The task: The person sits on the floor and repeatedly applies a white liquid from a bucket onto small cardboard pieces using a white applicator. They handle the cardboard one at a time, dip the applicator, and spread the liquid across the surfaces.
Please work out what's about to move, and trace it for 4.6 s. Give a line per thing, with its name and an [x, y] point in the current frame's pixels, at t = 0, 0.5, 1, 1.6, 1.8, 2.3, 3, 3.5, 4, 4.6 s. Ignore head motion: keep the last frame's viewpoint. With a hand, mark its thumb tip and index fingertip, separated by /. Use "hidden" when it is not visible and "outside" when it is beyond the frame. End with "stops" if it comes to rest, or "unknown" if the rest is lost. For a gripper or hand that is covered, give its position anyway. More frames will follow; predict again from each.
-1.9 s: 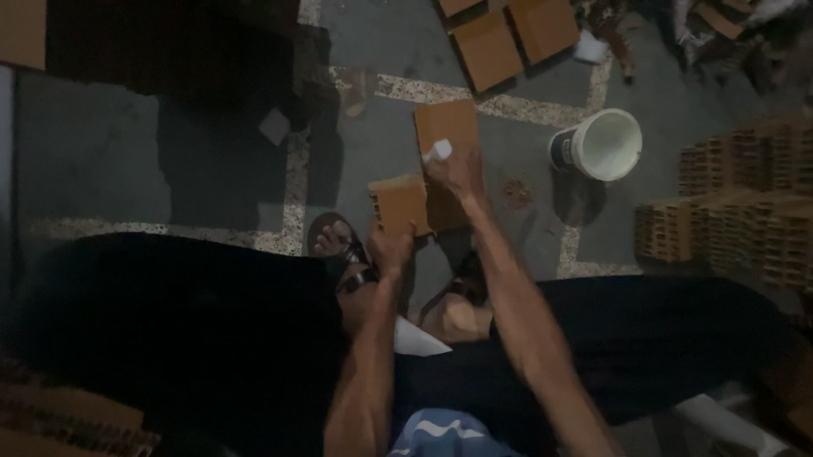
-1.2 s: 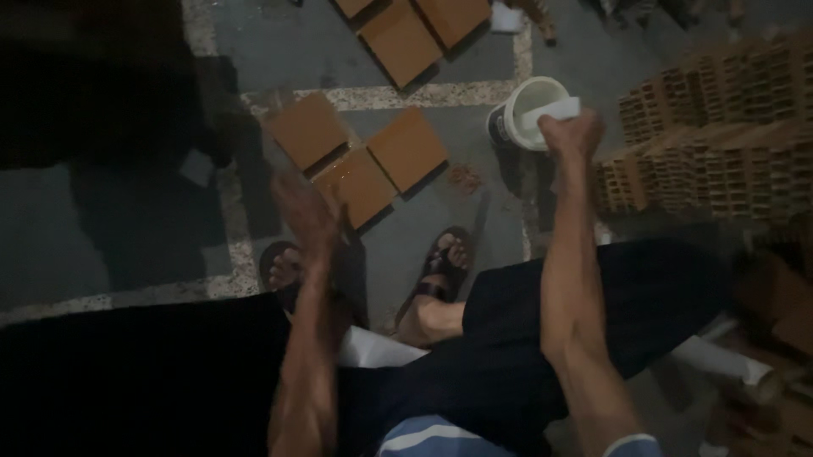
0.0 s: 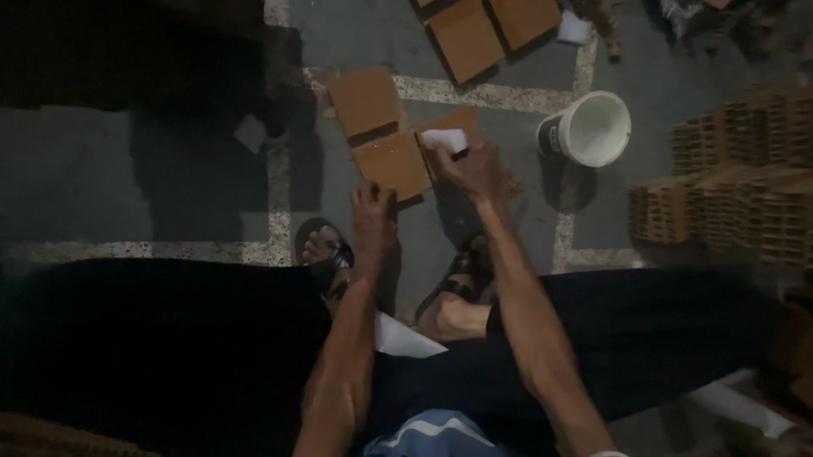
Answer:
white foam applicator: [445, 140] [443, 144] [447, 138] [453, 184] [477, 154] [477, 150] [598, 128] [574, 126] [585, 129] [630, 120]
L-shaped three-panel cardboard piece: [396, 143] [396, 143] [396, 143] [396, 143] [396, 143] [405, 131] outside outside stops
left hand: [389, 212]/[392, 191] [391, 212]/[393, 191] [390, 206]/[392, 190] [389, 202]/[388, 189] [403, 208]/[372, 186] [397, 188]/[372, 186] outside outside outside [385, 151]/[297, 125]
right hand: [440, 143]/[449, 134] [429, 148]/[441, 148] [441, 145]/[450, 137] [447, 186]/[462, 179] [468, 163]/[479, 163] [478, 153]/[475, 158] [614, 133]/[600, 125] [585, 131]/[579, 131] [595, 128]/[595, 120] [626, 124]/[639, 118]

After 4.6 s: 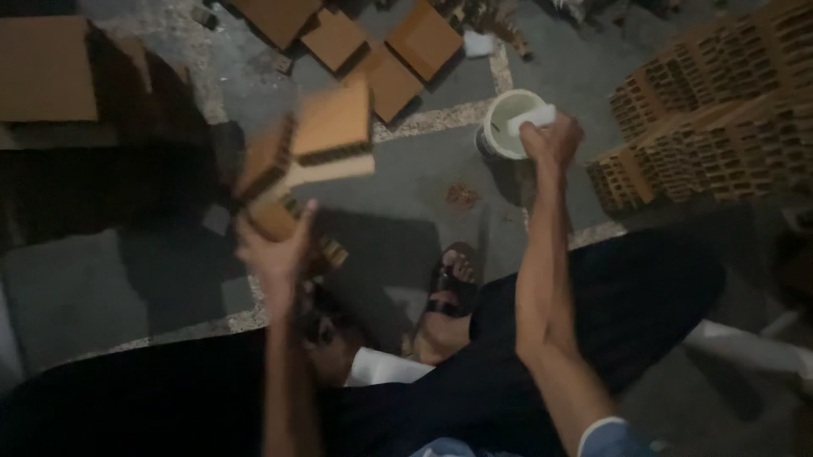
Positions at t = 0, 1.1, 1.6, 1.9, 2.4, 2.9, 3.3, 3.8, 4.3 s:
white foam applicator: [532, 119] [518, 145] [429, 190] [413, 188] [410, 201] [418, 221] [413, 204] [411, 198] [419, 205]
L-shaped three-panel cardboard piece: [299, 165] [382, 223] [371, 220] [363, 207] [351, 198] [352, 198] [360, 197] [359, 199] [351, 189]
left hand: [312, 211]/[240, 212] [362, 230]/[331, 216] [351, 216]/[337, 212] [341, 215]/[338, 206] [326, 210]/[332, 203] [327, 211]/[336, 203] [336, 211]/[339, 204] [335, 210]/[345, 203] [323, 207]/[337, 195]
right hand: [530, 124]/[540, 116] [528, 138]/[520, 142] [435, 184]/[433, 192] [410, 195]/[419, 189] [406, 204]/[411, 189] [420, 222]/[424, 214] [408, 211]/[417, 201] [411, 206]/[417, 194] [419, 213]/[421, 199]

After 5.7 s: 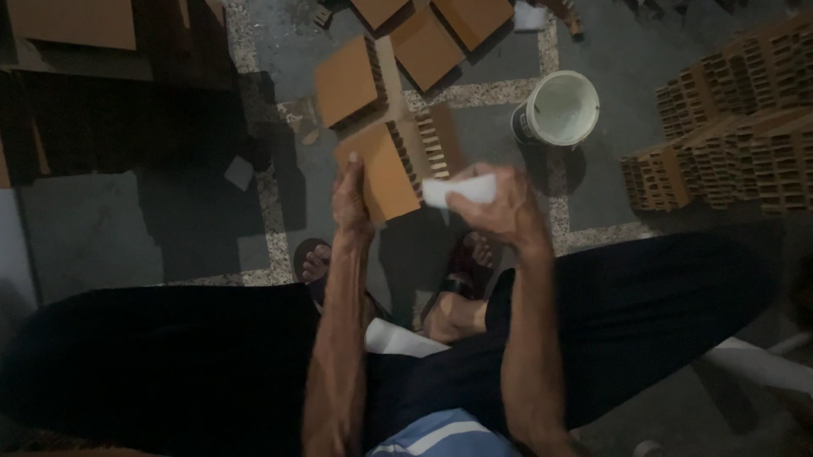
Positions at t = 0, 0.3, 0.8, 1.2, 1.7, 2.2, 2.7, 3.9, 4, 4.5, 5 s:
white foam applicator: [459, 190] [569, 140] [569, 112] [607, 93] [472, 152] [426, 146] [431, 136] [445, 185] [446, 186] [444, 182] [443, 163]
L-shaped three-panel cardboard piece: [386, 137] [375, 144] [378, 201] [389, 201] [394, 190] [399, 198] stops
left hand: [354, 157]/[369, 147] [348, 175]/[356, 161] [350, 189]/[311, 192] [357, 178]/[338, 183] [356, 169]/[345, 154] [371, 171]/[361, 154] stops
right hand: [454, 196]/[459, 178] [562, 144]/[569, 129] [564, 118]/[582, 107] [600, 97]/[617, 93] [471, 153]/[478, 143] [418, 147]/[426, 139] [427, 145]/[439, 132] [443, 184]/[452, 179] [444, 182]/[452, 175] [443, 180]/[452, 174] [442, 170]/[451, 161]

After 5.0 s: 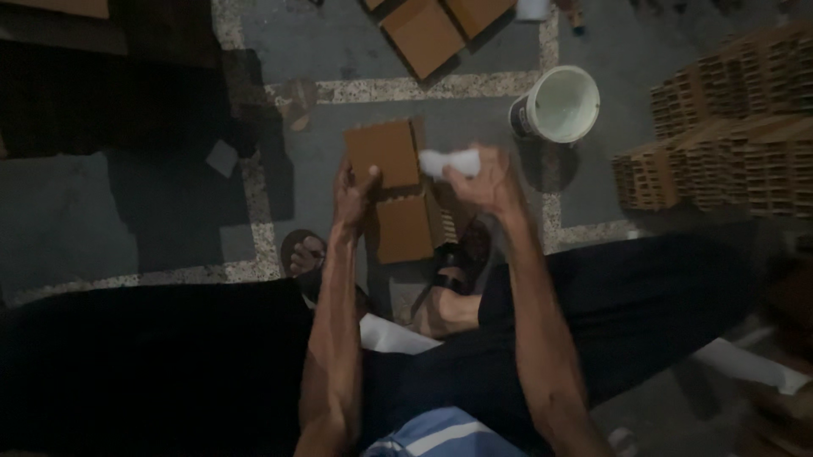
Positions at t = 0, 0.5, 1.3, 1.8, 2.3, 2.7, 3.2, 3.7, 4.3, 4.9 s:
white foam applicator: [450, 161] [449, 127] [568, 136] [572, 101] [586, 121] [479, 119] [451, 163] [458, 81] [458, 83] [474, 188]
L-shaped three-panel cardboard piece: [406, 196] [410, 191] [351, 155] [343, 139] [374, 117] [399, 119] [403, 121] [403, 121] [399, 119] [406, 118]
left hand: [377, 169]/[365, 145] [376, 165]/[364, 144] [294, 155]/[313, 135] [289, 171]/[304, 153] [343, 149]/[354, 127] [376, 153]/[383, 138] [386, 156]/[391, 140] [392, 155]/[399, 140] [388, 154]/[394, 137] [378, 153]/[385, 138]
right hand: [448, 168]/[457, 159] [448, 139]/[458, 132] [559, 146]/[572, 133] [568, 103]/[584, 98] [601, 105]/[599, 113] [485, 118]/[491, 113] [445, 166]/[458, 150] [454, 90]/[468, 78] [452, 87]/[463, 79] [476, 185]/[485, 169]

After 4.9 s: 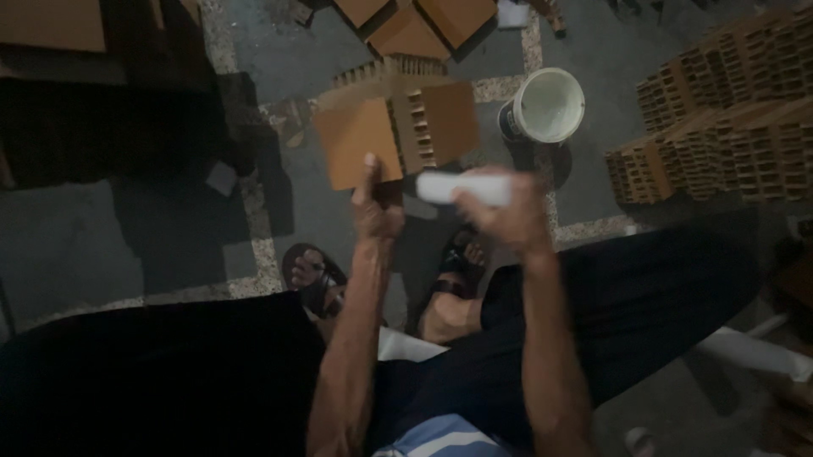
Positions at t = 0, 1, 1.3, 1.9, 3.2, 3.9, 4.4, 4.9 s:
white foam applicator: [464, 189] [575, 85] [510, 137] [390, 191] [392, 164] [375, 119] [425, 144] [568, 101]
L-shaped three-panel cardboard piece: [394, 124] [379, 158] [377, 160] [373, 163] [396, 185] [393, 188] [391, 182] [358, 163]
left hand: [368, 160]/[375, 145] [355, 209]/[338, 216] [360, 206]/[337, 215] [361, 206]/[338, 212] [377, 224]/[348, 225] [374, 225]/[349, 223] [349, 199]/[333, 184] [338, 169]/[285, 155]
right hand: [466, 186]/[473, 170] [570, 89]/[589, 87] [509, 138]/[520, 136] [379, 189]/[387, 181] [385, 163]/[394, 159] [369, 124]/[382, 125] [421, 148]/[429, 153] [561, 107]/[578, 106]

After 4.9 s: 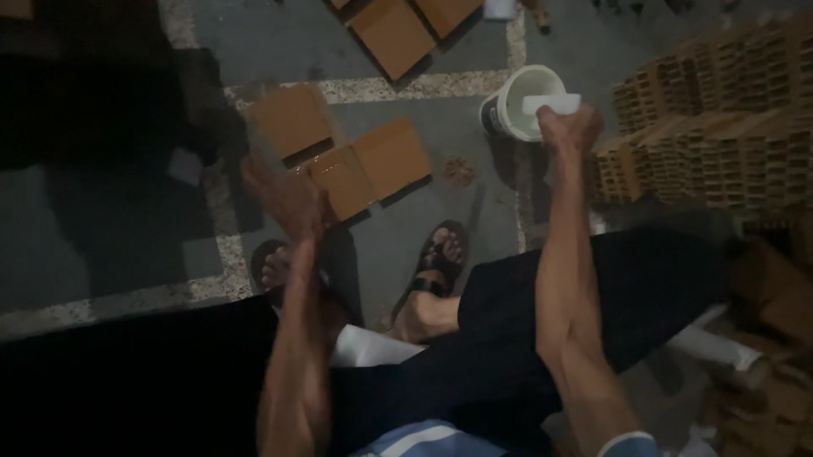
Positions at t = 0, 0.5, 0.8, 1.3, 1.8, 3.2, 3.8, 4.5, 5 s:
white foam applicator: [551, 104] [559, 90] [527, 128] [390, 147] [385, 149] [392, 152] [420, 159] [415, 105] [491, 98]
L-shaped three-panel cardboard piece: [337, 157] [337, 153] [339, 151] [343, 152] [343, 152] [343, 152] [341, 145] [300, 97] [275, 98]
left hand: [315, 163]/[258, 146] [339, 207]/[307, 194] [347, 208]/[310, 189] [342, 209]/[330, 193] [344, 211]/[331, 195] [342, 207]/[330, 193] [340, 199]/[319, 193] [307, 151]/[247, 154] outside
right hand: [545, 110]/[560, 110] [554, 94]/[563, 99] [526, 118]/[532, 128] [384, 150]/[390, 140] [378, 152]/[384, 149] [388, 157]/[396, 149] [421, 161]/[432, 161] [419, 110]/[419, 101] [492, 106]/[499, 106]

